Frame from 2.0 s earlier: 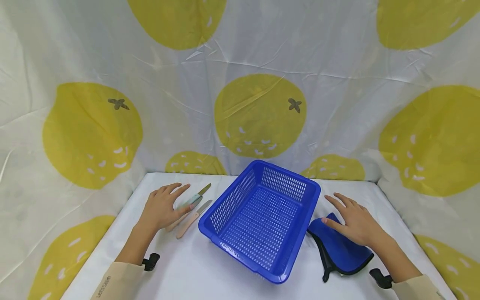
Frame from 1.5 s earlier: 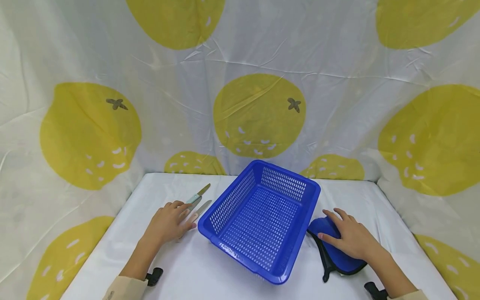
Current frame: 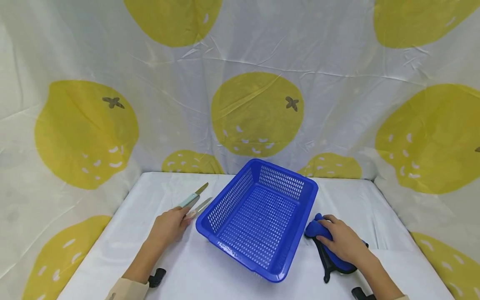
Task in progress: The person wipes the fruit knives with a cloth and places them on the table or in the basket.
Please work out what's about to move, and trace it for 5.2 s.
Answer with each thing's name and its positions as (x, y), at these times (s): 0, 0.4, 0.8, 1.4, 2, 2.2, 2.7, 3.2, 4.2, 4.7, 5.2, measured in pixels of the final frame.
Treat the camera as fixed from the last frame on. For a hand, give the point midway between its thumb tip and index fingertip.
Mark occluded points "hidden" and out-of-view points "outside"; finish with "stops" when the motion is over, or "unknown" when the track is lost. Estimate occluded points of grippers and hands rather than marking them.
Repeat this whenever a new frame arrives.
pink-handled fruit knife: (193, 215) (190, 204) (195, 193) (215, 185) (240, 188) (244, 187) (246, 192) (245, 196) (249, 195) (244, 190) (248, 194)
blue cloth with black trim: (331, 243) (335, 238) (340, 216) (307, 204) (293, 201) (285, 202) (267, 204) (265, 202) (284, 195) (295, 190) (270, 200)
left hand: (184, 216) (183, 206) (187, 197) (209, 188) (233, 191) (237, 192) (242, 195) (242, 198) (242, 200) (237, 196) (243, 198)
right hand: (314, 231) (320, 223) (330, 203) (298, 191) (283, 191) (275, 193) (256, 200) (254, 199) (275, 188) (287, 181) (261, 196)

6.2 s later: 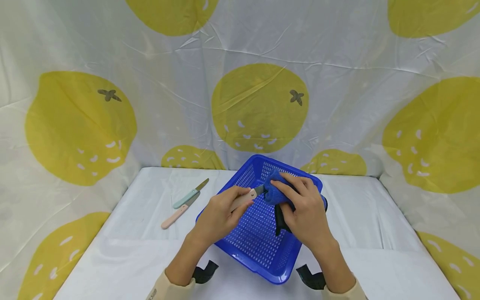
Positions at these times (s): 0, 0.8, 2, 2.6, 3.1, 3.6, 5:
blue cloth with black trim: (283, 197) (286, 195) (277, 200) (291, 194) (296, 190) (272, 204) (288, 195)
right hand: (272, 191) (276, 190) (265, 196) (280, 188) (287, 186) (259, 201) (276, 189)

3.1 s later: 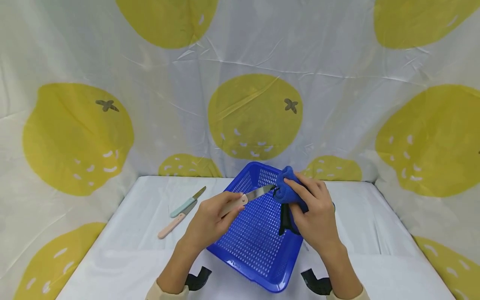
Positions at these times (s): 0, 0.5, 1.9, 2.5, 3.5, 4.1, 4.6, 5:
blue cloth with black trim: (292, 196) (268, 210) (284, 200) (289, 198) (270, 210) (279, 205) (296, 197) (298, 196)
right hand: (283, 191) (256, 207) (272, 195) (280, 194) (255, 206) (265, 199) (283, 189) (287, 188)

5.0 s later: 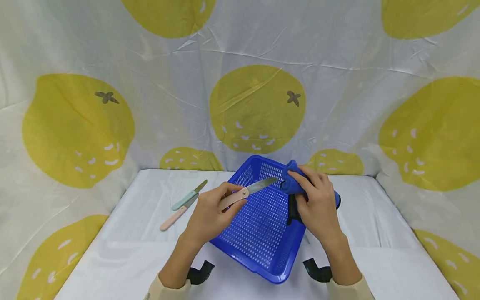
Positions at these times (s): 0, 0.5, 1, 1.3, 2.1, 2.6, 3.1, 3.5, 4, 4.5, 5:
blue cloth with black trim: (301, 190) (298, 191) (294, 192) (286, 196) (268, 206) (275, 203) (287, 196) (301, 190) (284, 197) (268, 206) (270, 204)
right hand: (289, 182) (287, 183) (284, 186) (275, 191) (254, 204) (263, 198) (276, 190) (290, 183) (274, 193) (257, 204) (258, 202)

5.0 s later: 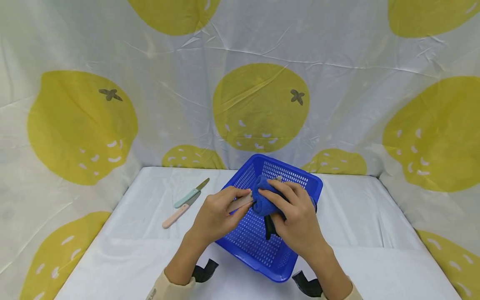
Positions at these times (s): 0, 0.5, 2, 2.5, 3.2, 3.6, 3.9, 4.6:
blue cloth with black trim: (273, 203) (285, 196) (268, 206) (271, 205) (286, 196) (302, 190) (304, 189) (272, 204)
right hand: (261, 200) (275, 191) (257, 203) (258, 202) (275, 191) (293, 183) (296, 182) (262, 201)

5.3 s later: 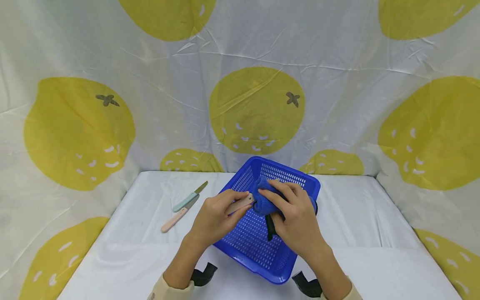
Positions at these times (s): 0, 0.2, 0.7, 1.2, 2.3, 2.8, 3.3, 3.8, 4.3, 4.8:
pink-handled fruit knife: (251, 198) (251, 198) (251, 198) (251, 197) (248, 200) (251, 198) (250, 199) (238, 189) (238, 217) (238, 217)
blue cloth with black trim: (274, 204) (277, 202) (293, 194) (295, 192) (269, 206) (280, 201) (296, 193) (305, 191) stops
left hand: (243, 204) (244, 205) (244, 205) (242, 204) (242, 204) (243, 204) (242, 204) (232, 193) (231, 191) (195, 178)
right hand: (261, 200) (265, 197) (283, 187) (286, 187) (256, 203) (266, 197) (285, 187) (296, 182) stops

